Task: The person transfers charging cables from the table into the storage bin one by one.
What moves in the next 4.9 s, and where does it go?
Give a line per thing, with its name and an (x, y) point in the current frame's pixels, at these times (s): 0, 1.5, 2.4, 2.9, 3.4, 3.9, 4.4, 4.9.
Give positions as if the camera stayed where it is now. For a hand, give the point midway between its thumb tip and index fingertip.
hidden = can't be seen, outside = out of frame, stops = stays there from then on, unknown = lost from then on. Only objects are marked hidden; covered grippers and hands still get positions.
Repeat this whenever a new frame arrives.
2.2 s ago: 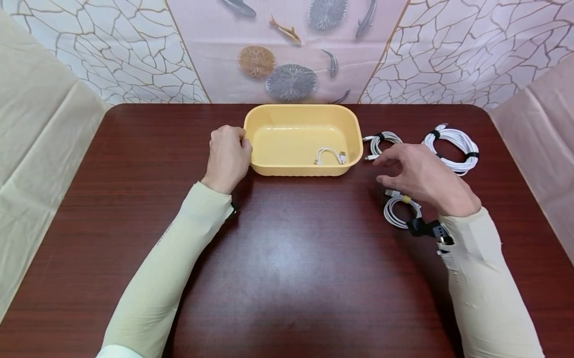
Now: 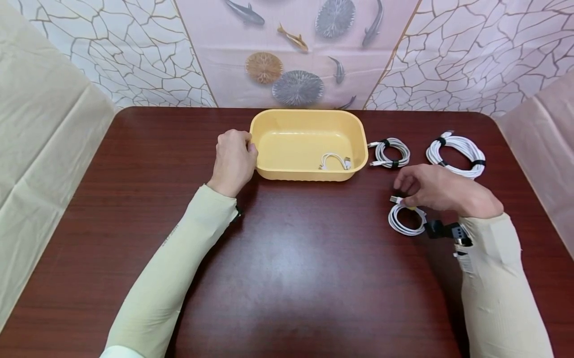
coiled white cable with yellow tie: (407, 218) (405, 217) (402, 211) (400, 206) (402, 203) (403, 202) (402, 197) (403, 192)
right hand: (403, 197) (410, 206) (406, 202) (405, 196) (405, 193) (408, 190) (408, 184) (408, 180)

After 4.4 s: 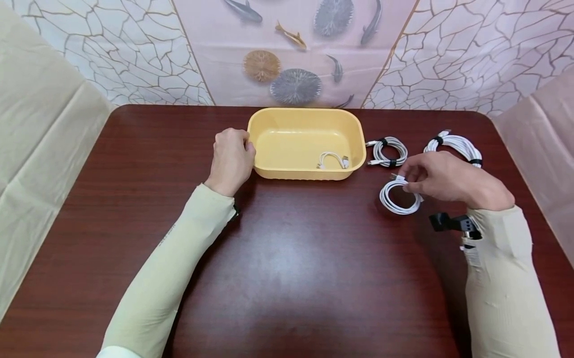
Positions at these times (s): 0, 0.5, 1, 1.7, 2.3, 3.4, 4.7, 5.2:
coiled white cable with yellow tie: (400, 196) (401, 191) (399, 186) (396, 178) (394, 175) (390, 168) (381, 158) (378, 157)
right hand: (405, 183) (406, 179) (405, 174) (402, 165) (400, 163) (396, 156) (386, 149) (385, 147)

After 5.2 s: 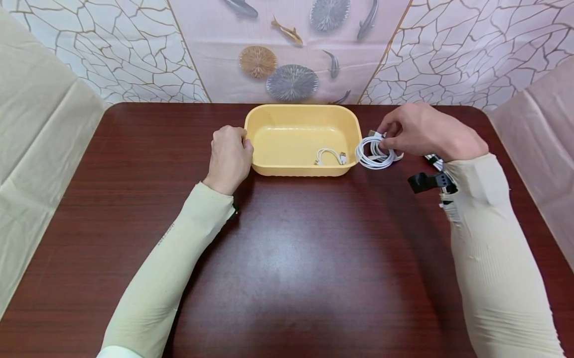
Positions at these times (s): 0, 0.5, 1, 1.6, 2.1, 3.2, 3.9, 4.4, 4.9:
coiled white cable with yellow tie: (375, 152) (371, 149) (368, 146) (365, 143) (360, 141) (349, 140) (346, 139) (342, 138) (338, 136)
right hand: (382, 142) (378, 140) (376, 137) (372, 132) (368, 133) (359, 129) (356, 128) (353, 125) (348, 125)

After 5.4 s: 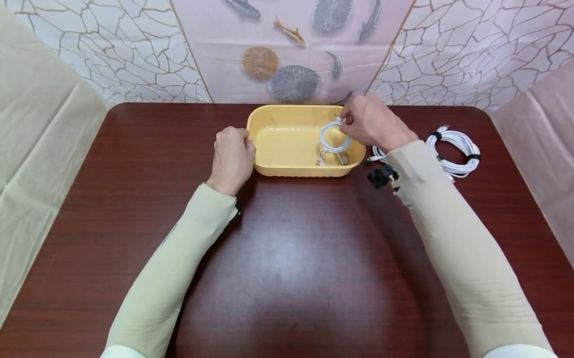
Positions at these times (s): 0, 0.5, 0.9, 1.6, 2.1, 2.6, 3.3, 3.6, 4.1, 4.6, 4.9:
right hand: (353, 130) (349, 129) (347, 129) (339, 125) (336, 125) (332, 122) (330, 124) (335, 127) (340, 128) (333, 137) (330, 142)

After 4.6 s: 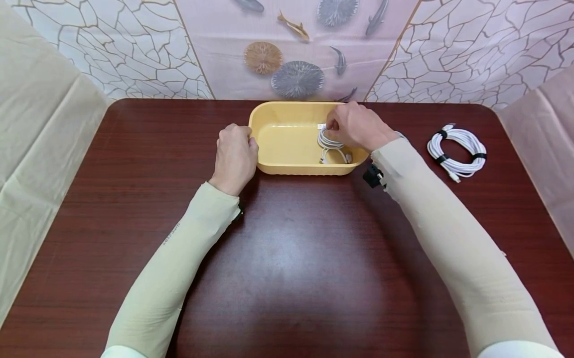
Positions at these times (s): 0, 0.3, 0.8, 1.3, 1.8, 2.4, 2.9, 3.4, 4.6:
right hand: (336, 135) (334, 140) (342, 138) (342, 140) (344, 141) (343, 140) (343, 138) (345, 139) (357, 134)

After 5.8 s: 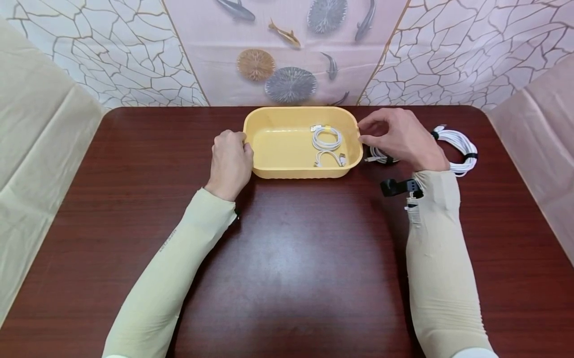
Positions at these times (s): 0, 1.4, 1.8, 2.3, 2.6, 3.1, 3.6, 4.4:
right hand: (363, 136) (385, 133) (390, 133) (398, 129) (403, 129) (409, 130) (415, 132) (426, 135)

